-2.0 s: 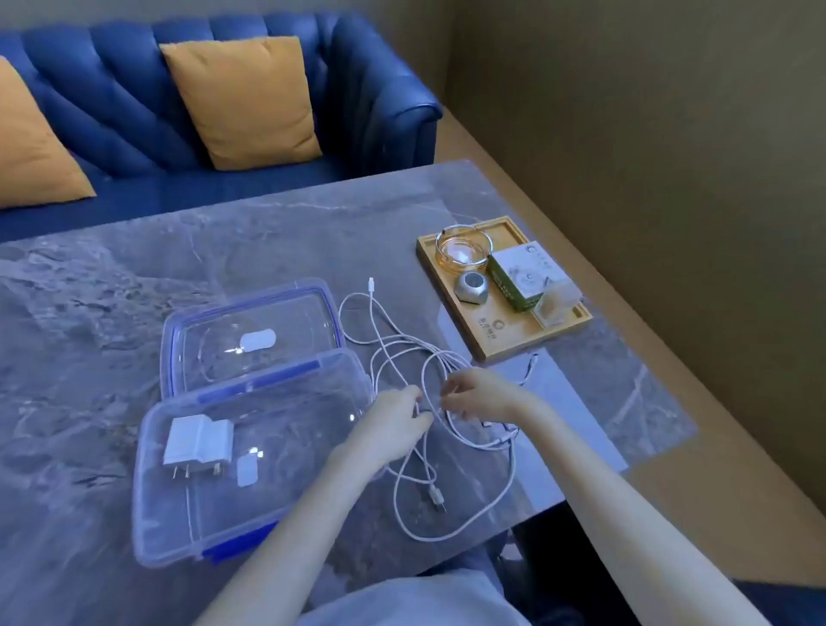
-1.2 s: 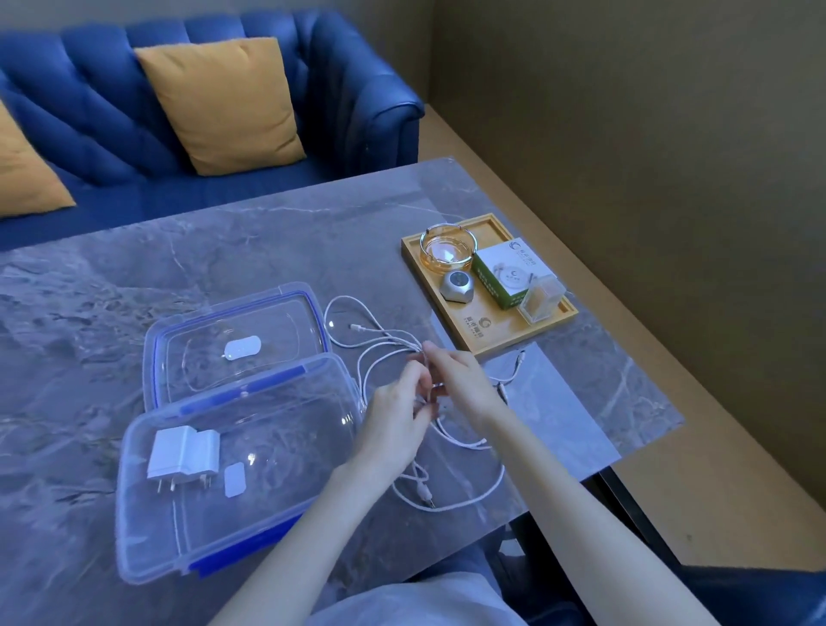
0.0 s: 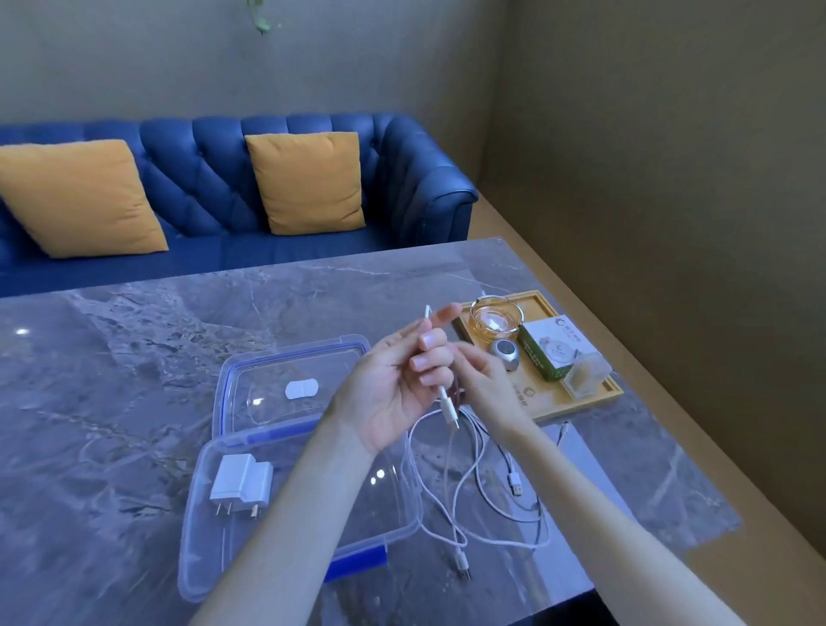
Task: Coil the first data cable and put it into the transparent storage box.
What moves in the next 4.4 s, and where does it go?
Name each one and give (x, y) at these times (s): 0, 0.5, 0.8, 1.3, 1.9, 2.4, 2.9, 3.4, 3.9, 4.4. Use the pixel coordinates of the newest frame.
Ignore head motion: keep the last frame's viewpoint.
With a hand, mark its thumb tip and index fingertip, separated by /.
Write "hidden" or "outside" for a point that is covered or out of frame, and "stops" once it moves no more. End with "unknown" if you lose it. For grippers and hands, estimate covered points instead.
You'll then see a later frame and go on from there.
white data cable: (445, 400) (401, 403) (419, 383) (409, 370) (401, 409) (402, 405) (374, 373) (386, 408) (378, 398) (360, 385)
left hand: (441, 323)/(467, 315) (393, 338)/(410, 340) (418, 372)/(438, 395) (407, 334)/(441, 348) (388, 358)/(414, 370) (396, 369)/(408, 405) (331, 306)/(350, 299) (390, 369)/(409, 396) (372, 361)/(410, 380) (321, 319)/(351, 321)
right hand: (441, 348)/(427, 360) (402, 434)/(387, 453) (435, 357)/(438, 358) (418, 373)/(406, 382) (414, 420)/(422, 434) (427, 361)/(432, 383) (386, 418)/(370, 431) (403, 397)/(398, 414) (403, 366)/(419, 406) (374, 424)/(354, 423)

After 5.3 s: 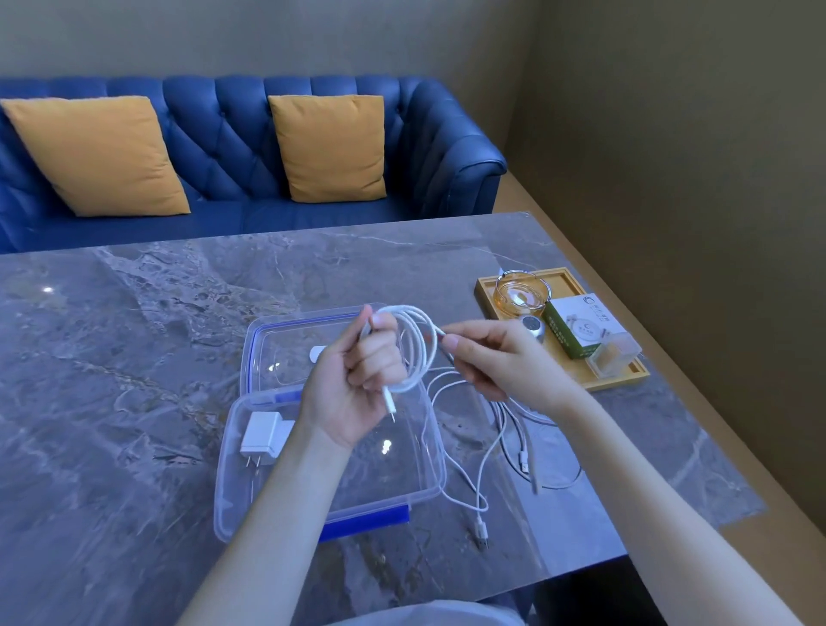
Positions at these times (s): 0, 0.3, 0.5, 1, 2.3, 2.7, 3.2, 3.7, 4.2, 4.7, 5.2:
white data cable: (407, 346) (393, 351) (392, 367) (418, 381) (439, 386) (428, 405) (425, 408) (426, 397) (415, 406) (384, 467) (345, 443)
left hand: (391, 309)/(413, 323) (355, 299)/(382, 297) (376, 312)/(404, 321) (422, 330)/(443, 390) (412, 351)/(433, 344) (409, 366)/(432, 364) (409, 371)/(429, 373) (402, 368)/(423, 362) (390, 372)/(420, 371) (394, 420)/(413, 433) (327, 430)/(328, 425)
right hand: (444, 336)/(424, 338) (415, 404)/(398, 407) (410, 423)/(411, 437) (419, 381)/(428, 381) (446, 342)/(448, 362) (445, 359)/(439, 375) (424, 393)/(419, 390) (438, 385)/(446, 384) (420, 389)/(407, 402) (384, 435)/(436, 453) (350, 424)/(352, 432)

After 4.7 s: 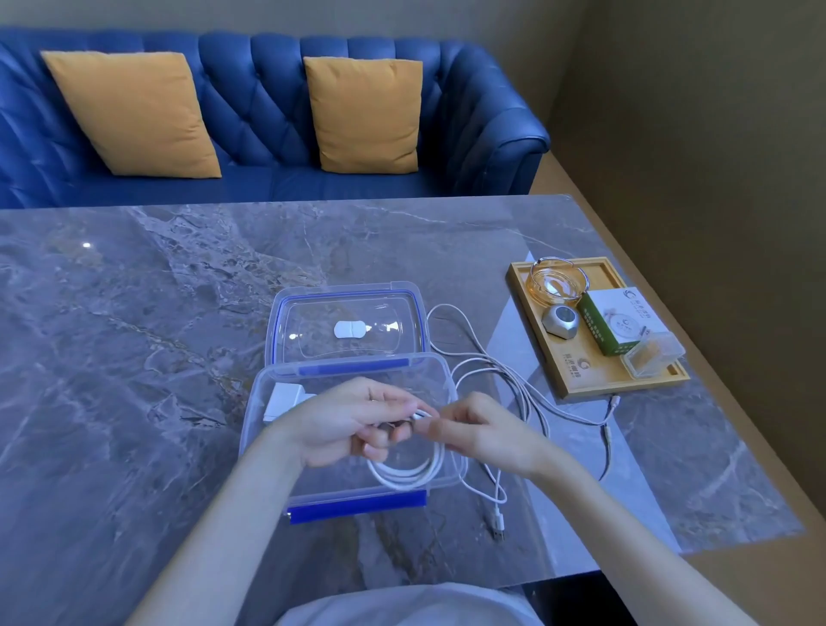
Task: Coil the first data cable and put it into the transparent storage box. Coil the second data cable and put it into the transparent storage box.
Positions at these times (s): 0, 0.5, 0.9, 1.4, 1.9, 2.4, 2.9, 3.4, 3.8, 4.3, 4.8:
white data cable: (405, 452) (362, 421) (341, 415) (342, 412) (342, 408) (352, 406) stops
white data cable: (523, 387) (523, 387) (523, 387) (523, 387) (523, 387) (523, 387) (523, 387) (523, 387) (545, 424) (545, 384) (530, 326)
left hand: (421, 407)/(440, 422) (350, 408)/(350, 403) (328, 431)/(329, 434) (333, 422)/(334, 445) (328, 423)/(336, 445) (337, 383)/(334, 391) (475, 415)/(487, 373) (549, 427)/(559, 390) (515, 449)/(538, 428) (565, 363)/(565, 369) (550, 291)/(570, 291)
right hand: (410, 422)/(463, 445) (372, 404)/(374, 412) (353, 398)/(360, 416) (356, 395)/(364, 410) (369, 401)/(364, 395) (378, 394)/(373, 373) (537, 424)/(527, 383) (612, 447)/(606, 406) (595, 450)/(595, 443) (625, 394)/(634, 369) (560, 424)/(565, 422)

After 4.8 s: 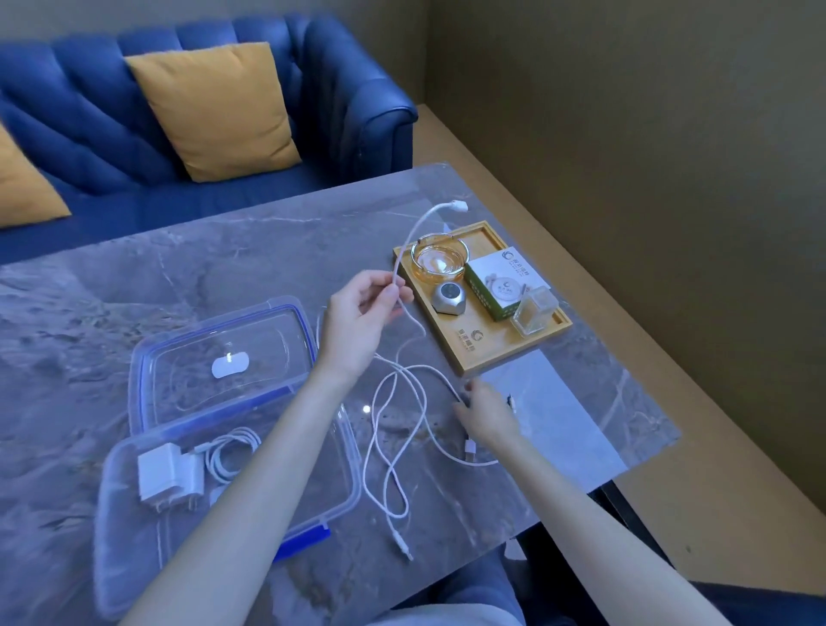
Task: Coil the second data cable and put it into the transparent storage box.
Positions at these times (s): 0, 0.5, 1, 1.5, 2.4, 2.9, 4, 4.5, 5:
white data cable: (407, 316) (397, 298) (388, 262) (388, 324) (379, 336) (329, 301) (302, 314) (267, 286) (214, 255)
white data cable: (400, 432) (400, 432) (400, 432) (400, 432) (399, 423) (402, 394) (327, 397) (337, 387) (380, 418)
left hand: (391, 288)/(404, 285) (329, 271)/(338, 269) (300, 282)/(290, 273) (366, 305)/(385, 290) (349, 275)/(358, 293) (275, 213)/(282, 239) (246, 241)/(244, 266) (177, 202)/(175, 227) (70, 161)/(52, 191)
right hand: (459, 404)/(466, 398) (462, 346)/(458, 340) (476, 242)/(474, 231) (411, 281)/(407, 265) (417, 409)/(419, 412) (426, 422)/(426, 435) (344, 380)/(345, 396) (369, 391)/(368, 389) (432, 410)/(423, 411)

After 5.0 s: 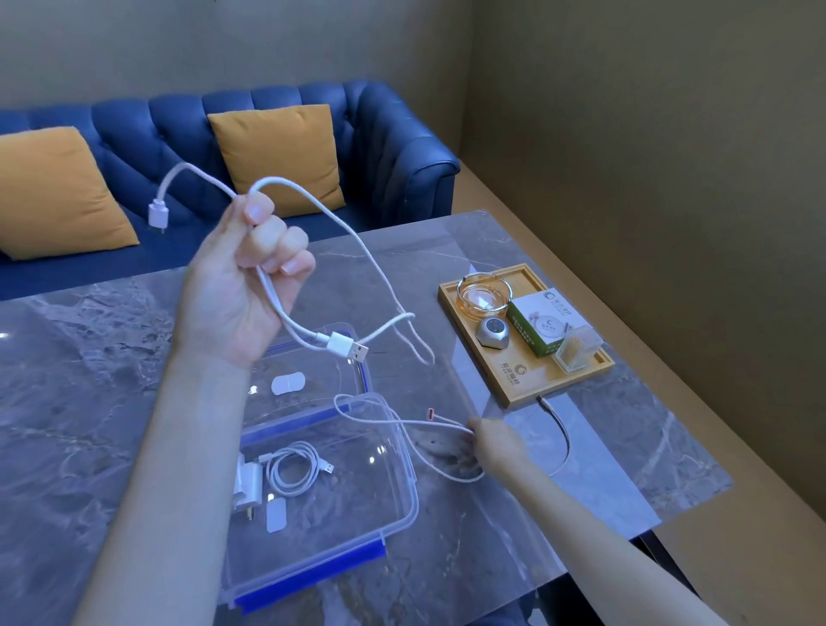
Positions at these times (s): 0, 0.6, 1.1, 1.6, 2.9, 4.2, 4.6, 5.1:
white data cable: (323, 278) (357, 320) (372, 369) (384, 443) (358, 394) (354, 404) (376, 401) (352, 383)
white data cable: (439, 439) (427, 487) stops
left hand: (259, 197)/(259, 219) (329, 258)/(334, 285) (339, 359)/(361, 364) (340, 357)/(364, 371) (315, 301)/(369, 301) (329, 331)/(376, 335) (379, 364)/(415, 390) (331, 350)/(370, 356)
right hand: (480, 439)/(470, 440) (407, 365)/(406, 302) (432, 288)/(423, 312) (446, 368)/(447, 390) (345, 396)/(342, 438) (358, 428)/(361, 458) (382, 402)/(402, 415) (354, 365)/(352, 389)

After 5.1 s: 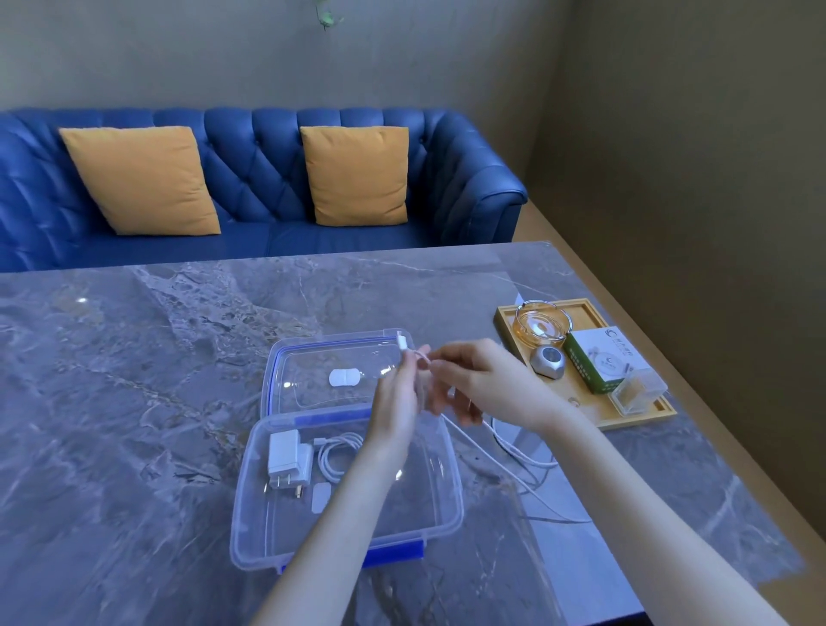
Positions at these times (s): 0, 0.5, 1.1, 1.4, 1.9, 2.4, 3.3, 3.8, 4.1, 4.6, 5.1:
white data cable: (423, 381) (420, 392) (448, 407) (428, 386) (410, 349) (447, 405) (416, 356) (426, 394) (412, 390) (429, 393) (431, 417)
left hand: (407, 346)/(439, 359) (403, 323)/(443, 327) (454, 386)/(475, 418) (417, 354)/(458, 377) (404, 290)/(450, 297) (453, 374)/(476, 409) (410, 313)/(462, 329) (429, 365)/(463, 393) (409, 357)/(437, 381) (417, 355)/(420, 389) (411, 370)/(427, 404)
right hand: (432, 362)/(426, 385) (432, 427)/(429, 445) (451, 390)/(469, 381) (426, 355)/(439, 371) (426, 411)/(418, 427) (453, 369)/(462, 369) (426, 410)/(458, 446) (442, 351)/(457, 365) (423, 368)/(417, 383) (453, 349)/(433, 343) (440, 384)/(433, 406)

